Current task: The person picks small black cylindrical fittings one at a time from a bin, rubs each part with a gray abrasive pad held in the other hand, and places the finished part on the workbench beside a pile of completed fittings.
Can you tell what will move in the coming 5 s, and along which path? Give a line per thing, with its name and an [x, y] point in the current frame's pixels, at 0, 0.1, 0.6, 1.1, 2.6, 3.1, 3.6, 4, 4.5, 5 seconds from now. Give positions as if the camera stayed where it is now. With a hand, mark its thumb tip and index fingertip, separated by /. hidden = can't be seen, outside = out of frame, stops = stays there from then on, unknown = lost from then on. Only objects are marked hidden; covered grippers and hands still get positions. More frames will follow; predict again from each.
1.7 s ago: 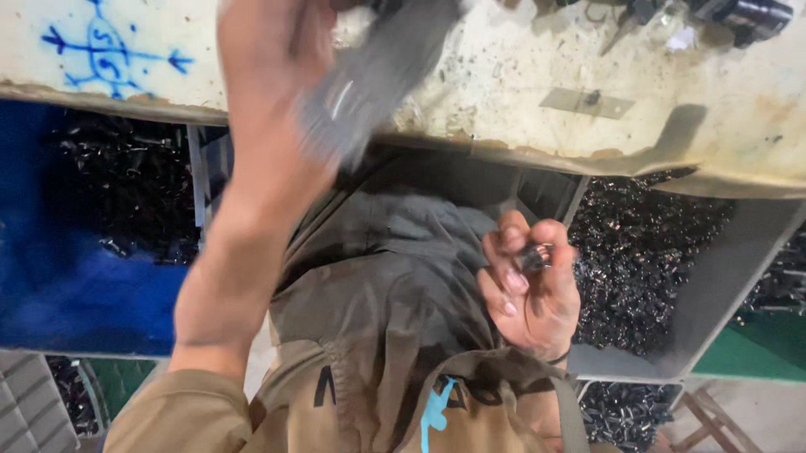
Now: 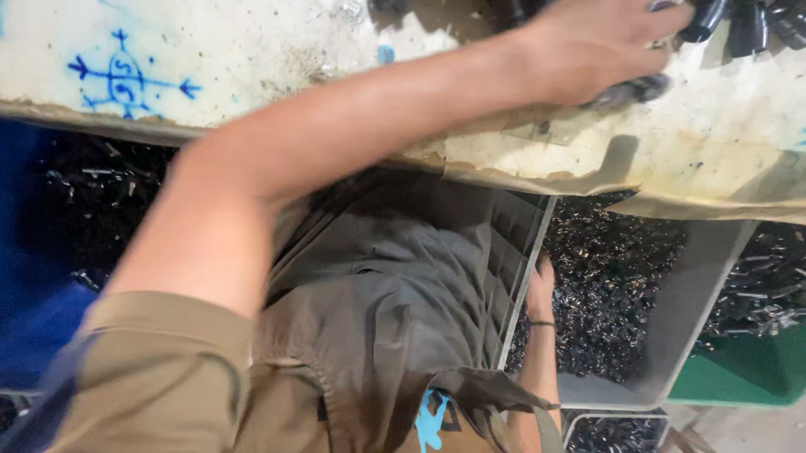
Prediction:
gray abrasive pad: [623, 92] [589, 88] outside [443, 298] [450, 336] [280, 142] [351, 234] [420, 324] [436, 338] [428, 361]
handful of small black inserts: hidden hidden [666, 320] [534, 273] hidden [462, 267] [467, 263] [494, 281] [481, 292] hidden
black cylindrical fitting: hidden hidden hidden hidden hidden hidden hidden [420, 278] [443, 306] hidden
left hand: [633, 78]/[672, 63] [589, 76]/[644, 58] outside/[621, 0] [473, 286]/[462, 249] [418, 327]/[506, 225] [281, 129]/[227, 68] unknown
right hand: [523, 226]/[528, 207] [543, 233]/[539, 218] [719, 307]/[714, 297] [568, 267]/[550, 242] [461, 296]/[469, 282] [490, 243]/[447, 241] [500, 243]/[471, 238] [487, 292]/[516, 264] [499, 313]/[512, 286] [464, 334]/[479, 315]

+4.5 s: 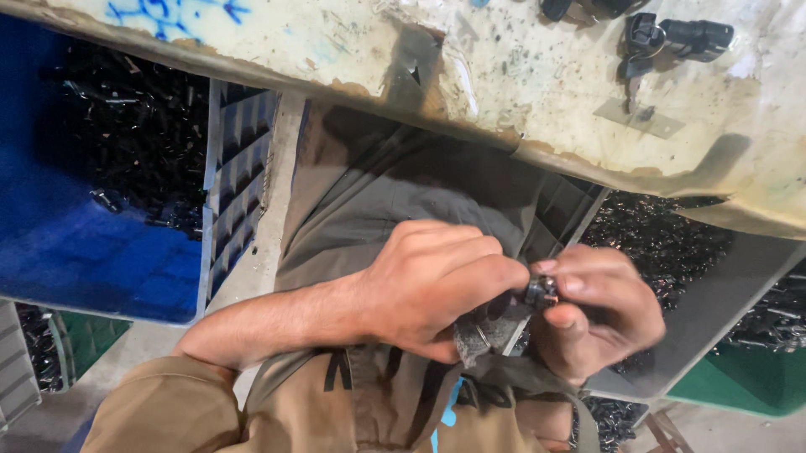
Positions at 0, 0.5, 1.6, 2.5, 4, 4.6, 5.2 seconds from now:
gray abrasive pad: [486, 337] [475, 361] [348, 9] [486, 331] [484, 298] [314, 133] [468, 250]
handful of small black inserts: [542, 293] hidden [553, 260] hidden [547, 258] [537, 237] [525, 256]
left hand: [495, 341]/[511, 274] [456, 367]/[570, 246] outside [509, 332]/[541, 222] [490, 286]/[528, 220] [320, 76]/[273, 27] [472, 211]/[469, 186]
right hand: [562, 321]/[577, 291] [509, 330]/[531, 315] [593, 263]/[575, 249] [513, 293]/[530, 279] [565, 283]/[571, 262] [560, 234]/[533, 188] [572, 243]/[532, 194]

